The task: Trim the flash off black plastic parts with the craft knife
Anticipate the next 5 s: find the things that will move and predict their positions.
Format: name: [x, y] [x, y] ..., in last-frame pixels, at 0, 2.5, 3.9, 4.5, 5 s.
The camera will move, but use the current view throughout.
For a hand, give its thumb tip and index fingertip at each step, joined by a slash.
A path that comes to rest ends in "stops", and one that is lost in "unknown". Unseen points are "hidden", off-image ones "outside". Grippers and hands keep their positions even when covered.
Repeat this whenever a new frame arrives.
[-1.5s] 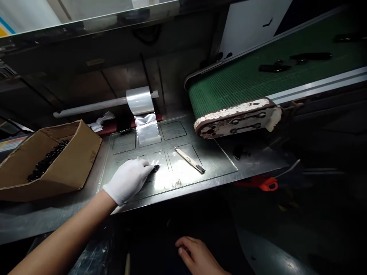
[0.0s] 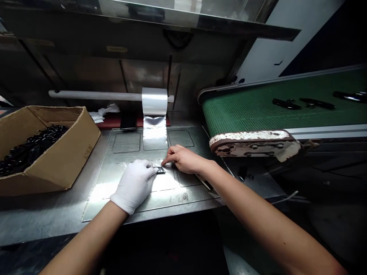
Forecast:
glossy black plastic part: [286, 104] outside outside outside outside
left hand: [157, 172]/[158, 176] outside/[166, 249] [170, 243]/[183, 238] outside/[193, 254] outside/[191, 250]
right hand: [175, 160]/[161, 166] outside [194, 264]/[188, 253] [189, 273]/outside outside

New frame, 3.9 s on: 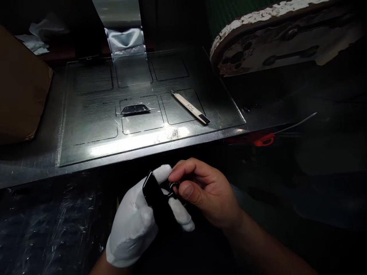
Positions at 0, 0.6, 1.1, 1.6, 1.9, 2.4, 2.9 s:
glossy black plastic part: [158, 200] [165, 207] [160, 205] [158, 203] [155, 201] [162, 205] [152, 190]
left hand: [153, 172]/[171, 169] [157, 217]/[181, 179] [151, 202]/[179, 176] [135, 191]/[170, 174] [141, 194]/[167, 175] [136, 205]/[162, 178] [132, 191]/[157, 173]
right hand: [178, 186]/[172, 178] [173, 194]/[168, 196] [171, 197]/[172, 196] [166, 193]/[170, 195] [163, 192]/[168, 195] [163, 202]/[157, 195] [161, 191]/[157, 183]

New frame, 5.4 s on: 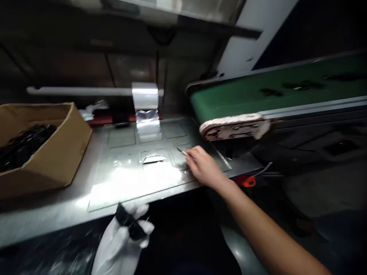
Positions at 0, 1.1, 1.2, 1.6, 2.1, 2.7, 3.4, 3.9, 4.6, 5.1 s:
glossy black plastic part: [130, 222] [165, 241] [166, 241] [165, 242] [160, 242] [161, 248] [162, 247] [166, 244] [170, 245] [169, 242]
cream craft knife: [186, 154] [173, 228] [172, 230] [173, 236] [171, 248] [169, 241] [167, 222] [169, 218] [215, 181] [214, 181]
left hand: [126, 222]/[131, 207] [161, 240]/[170, 219] [163, 241]/[172, 221] [162, 241]/[169, 223] [156, 240]/[164, 224] [155, 247]/[165, 227] [165, 245]/[167, 229] [171, 239]/[173, 228] [173, 238]/[182, 237] [168, 234]/[177, 236]
right hand: [188, 159]/[183, 156] [178, 232]/[169, 234] [178, 235]/[169, 235] [180, 240]/[172, 241] [180, 250]/[165, 247] [175, 247]/[167, 246] [177, 225]/[164, 216] [179, 220]/[167, 212] [186, 217]/[184, 222] [184, 219]/[183, 224]

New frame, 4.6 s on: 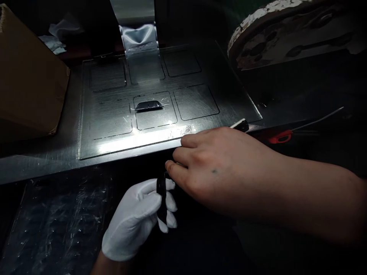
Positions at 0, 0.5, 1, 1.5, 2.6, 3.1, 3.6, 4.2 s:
glossy black plastic part: [162, 196] [160, 192] [139, 179] [142, 182] [131, 195] [155, 180] [167, 173] [167, 174]
cream craft knife: [239, 127] [237, 126] [168, 179] [167, 181] [204, 102] [223, 104] stops
red air blow gun: [279, 137] [279, 137] [279, 137] [279, 137] [279, 137] [279, 135] [342, 160] [219, 175]
left hand: [166, 190]/[178, 189] [161, 185]/[173, 187] [135, 179]/[137, 165] [140, 183]/[139, 168] [130, 201]/[126, 180] unknown
right hand: [184, 170]/[181, 175] [181, 172]/[181, 177] [182, 180]/[176, 182] [188, 180]/[180, 183] [206, 100]/[201, 92] [261, 139]/[255, 138] [306, 167]/[301, 154] [221, 183]/[218, 183]

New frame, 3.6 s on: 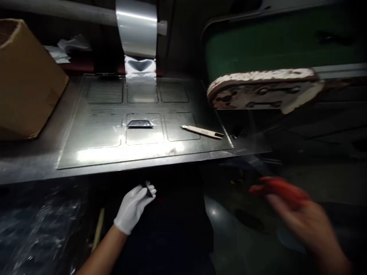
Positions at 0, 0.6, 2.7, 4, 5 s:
glossy black plastic part: [139, 124] [139, 124] [139, 124] [139, 124] [142, 148]
glossy black plastic part: [147, 189] [148, 190] [137, 132] stops
cream craft knife: [202, 132] [202, 132] [180, 113] [170, 136] [185, 124]
red air blow gun: [279, 189] [195, 196] [249, 161] stops
right hand: [260, 193]/[257, 181] [196, 203]/[194, 203] [175, 115]/[173, 114] [175, 140]/[168, 132] [196, 130]/[189, 123]

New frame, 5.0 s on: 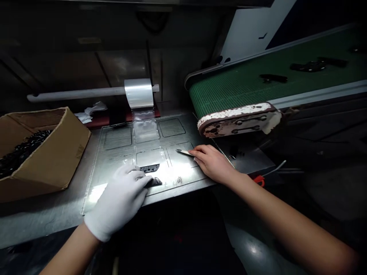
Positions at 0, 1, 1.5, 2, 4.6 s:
glossy black plastic part: [154, 182] [111, 252] [16, 256] hidden hidden
glossy black plastic part: [274, 78] hidden hidden hidden [169, 186]
left hand: [145, 184]/[152, 184] [95, 254]/[98, 257] [13, 256]/[14, 260] [39, 249]/[41, 255] [160, 220]/[173, 203]
right hand: [197, 158]/[190, 153] [120, 258]/[121, 254] unknown

